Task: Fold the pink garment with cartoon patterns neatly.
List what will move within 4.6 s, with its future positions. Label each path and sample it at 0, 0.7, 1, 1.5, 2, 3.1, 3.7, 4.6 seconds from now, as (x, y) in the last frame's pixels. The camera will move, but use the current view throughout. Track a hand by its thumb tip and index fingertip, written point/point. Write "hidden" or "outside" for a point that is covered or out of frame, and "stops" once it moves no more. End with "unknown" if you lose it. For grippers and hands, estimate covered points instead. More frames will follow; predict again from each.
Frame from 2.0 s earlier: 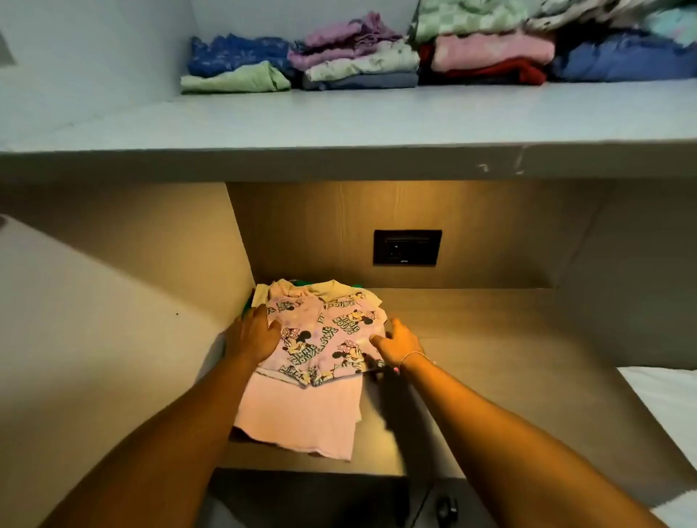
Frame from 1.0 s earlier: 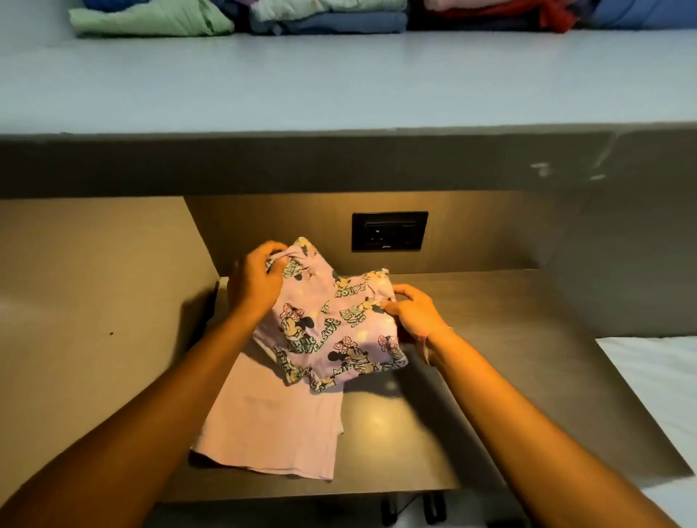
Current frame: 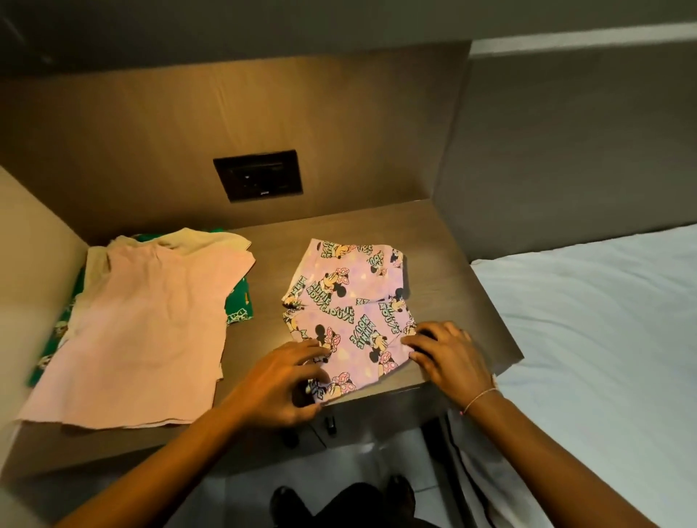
pink Minnie Mouse shorts: (348, 316) (362, 309) (370, 303) (356, 310) (349, 312) (338, 314) (446, 300) (452, 309)
left hand: (324, 408)/(333, 379) (320, 268)/(328, 266) (341, 239)/(330, 230) (332, 304)/(347, 277) (328, 356)/(342, 343) (320, 320)/(299, 325) (421, 285)/(414, 272) (444, 331)/(421, 281)
right hand: (412, 355)/(406, 340) (419, 300)/(416, 297) (420, 278)/(426, 269) (386, 349)/(383, 329) (399, 361)/(374, 337) (353, 318)/(365, 286) (453, 311)/(472, 312) (470, 323)/(482, 293)

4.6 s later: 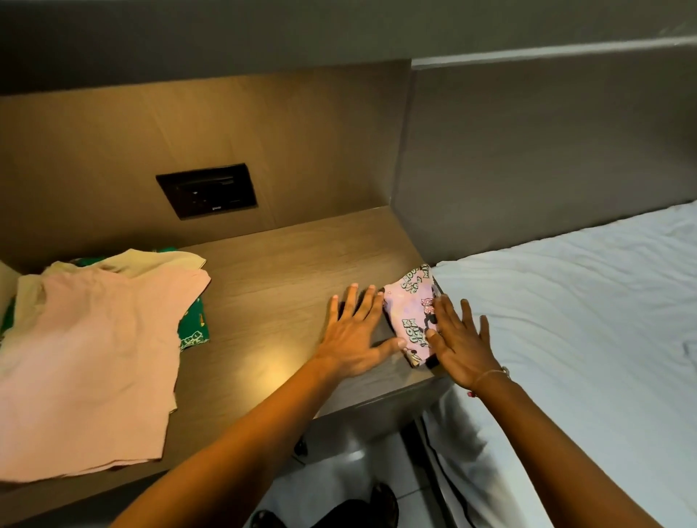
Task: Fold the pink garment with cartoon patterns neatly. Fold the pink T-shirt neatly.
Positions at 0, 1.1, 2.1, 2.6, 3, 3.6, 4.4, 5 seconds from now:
pink Minnie Mouse shorts: (412, 316) (399, 311) stops
pink T-shirt with flower print: (98, 370) (27, 337) (256, 310) (282, 347) (276, 341) (274, 340) (283, 341) (286, 341)
left hand: (404, 339)/(381, 290) outside (163, 371)/(167, 367) (249, 306)/(234, 279) (231, 324)/(221, 297) (184, 429)/(187, 421) (206, 295)/(204, 300) (225, 313)/(225, 301)
right hand: (430, 328)/(441, 297) (163, 299)/(156, 291) (372, 355)/(345, 330) (315, 297)/(319, 270) (316, 308)/(320, 278) (380, 404)/(367, 388) (360, 293)/(359, 282) (341, 307)/(339, 300)

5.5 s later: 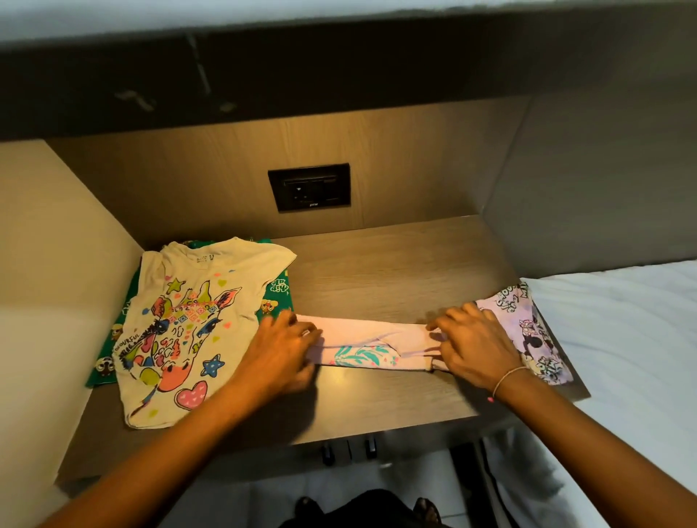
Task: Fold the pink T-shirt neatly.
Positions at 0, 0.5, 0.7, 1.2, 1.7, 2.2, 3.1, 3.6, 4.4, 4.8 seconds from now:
pink T-shirt with flower print: (370, 344) (388, 333) (389, 326) (381, 326) (386, 360) (383, 350) (381, 332) (544, 329) (541, 338) (509, 328)
left hand: (314, 360)/(318, 327) (355, 341)/(353, 310) (359, 306)/(362, 279) (361, 409)/(372, 356) (367, 437)/(368, 417) (360, 305)/(355, 306) (361, 307)/(355, 302) (510, 313)/(484, 274) (516, 354)/(486, 298) (286, 382)/(262, 360)
right hand: (440, 341)/(433, 328) (450, 380)/(444, 366) (427, 404)/(420, 387) (397, 437)/(388, 388) (409, 431)/(395, 409) (386, 303)/(386, 293) (387, 329)/(391, 331) (542, 321)/(561, 296) (526, 329)/(532, 296) (360, 343)/(355, 304)

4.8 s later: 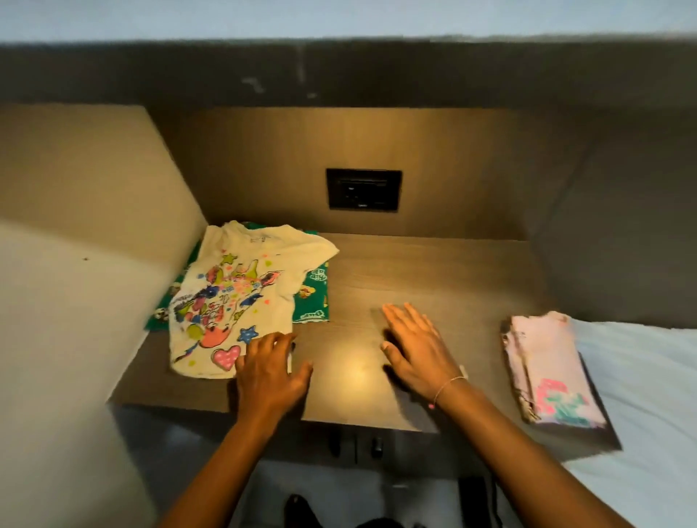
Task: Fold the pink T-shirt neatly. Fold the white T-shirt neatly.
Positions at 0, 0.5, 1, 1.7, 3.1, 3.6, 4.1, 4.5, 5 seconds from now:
white T-shirt with giraffe print: (237, 297) (234, 282) (239, 266) (389, 345) (379, 347) (382, 346) (394, 252) (386, 334) (385, 346)
left hand: (309, 363)/(292, 339) (235, 323)/(239, 320) (99, 231)/(106, 224) (323, 263)/(311, 256) (303, 318)/(304, 308) (307, 314)/(304, 312) (303, 213)/(305, 203) (296, 347)/(295, 341) (341, 325)/(332, 293)
right hand: (385, 340)/(386, 304) (287, 316)/(278, 273) (371, 241)/(343, 219) (474, 260)/(480, 250) (451, 342)/(454, 326) (450, 340)/(453, 332) (500, 239)/(494, 238) (457, 384)/(453, 375) (427, 336)/(443, 305)

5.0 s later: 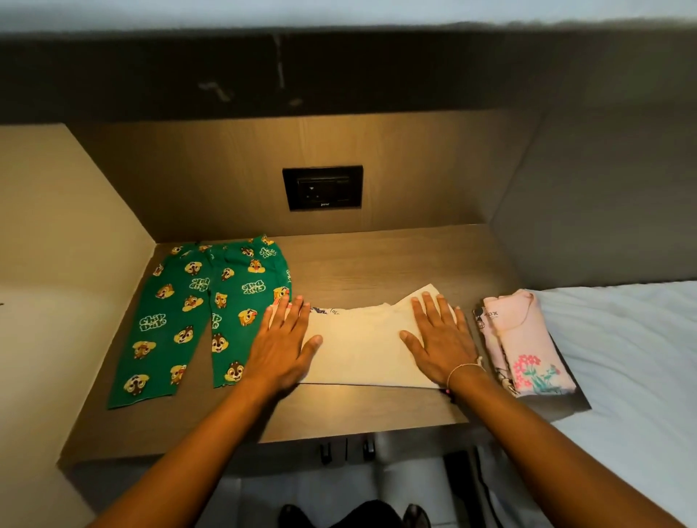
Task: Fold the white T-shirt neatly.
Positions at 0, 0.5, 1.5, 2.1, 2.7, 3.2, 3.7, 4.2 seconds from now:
white T-shirt with giraffe print: (365, 346) (366, 349) (356, 359) (387, 327) (394, 339) (416, 374) (375, 336) (368, 326)
left hand: (318, 333)/(304, 301) (310, 322)/(315, 305) (283, 341)/(278, 329) (360, 245)/(363, 226) (388, 442)/(388, 398) (387, 430)/(388, 426) (352, 294)/(344, 302) (353, 318)/(329, 317)
right hand: (406, 331)/(417, 298) (419, 319)/(406, 295) (422, 337)/(421, 324) (418, 361)/(432, 354) (437, 435)/(427, 386) (450, 434)/(443, 414) (382, 299)/(385, 293) (376, 319)/(393, 321)

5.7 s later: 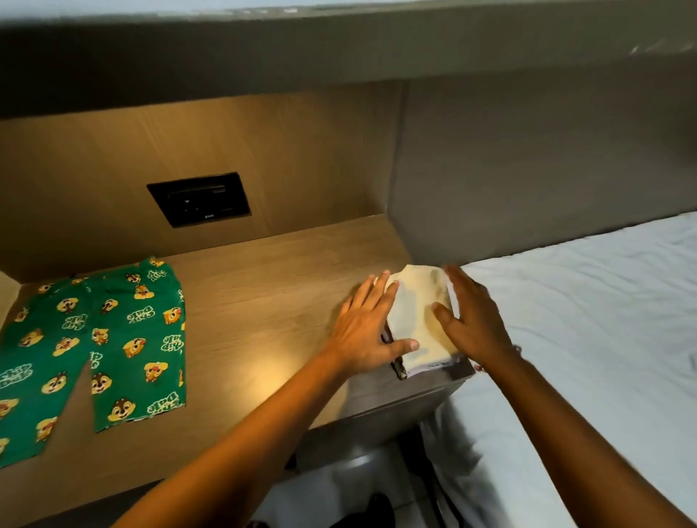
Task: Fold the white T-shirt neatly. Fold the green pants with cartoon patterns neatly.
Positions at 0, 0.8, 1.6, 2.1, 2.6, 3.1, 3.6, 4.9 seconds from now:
white T-shirt with giraffe print: (421, 318) (363, 319) stops
green cartoon-print pants: (93, 343) (93, 343) (87, 380) (158, 279) (256, 358) (258, 355) (260, 347) (262, 342)
left hand: (421, 337)/(397, 277) (298, 334)/(279, 299) (67, 470)/(62, 461) (17, 260)/(22, 252) (127, 406)/(154, 384) (213, 295)/(216, 294) (214, 299)/(208, 272) (136, 333)/(146, 331)
right hand: (430, 300)/(449, 265) (376, 301)/(387, 257) (184, 325)/(171, 325) (217, 222)/(212, 220) (304, 367)/(301, 363) (304, 341)/(314, 309) (304, 320)/(315, 287) (330, 370)/(324, 365)

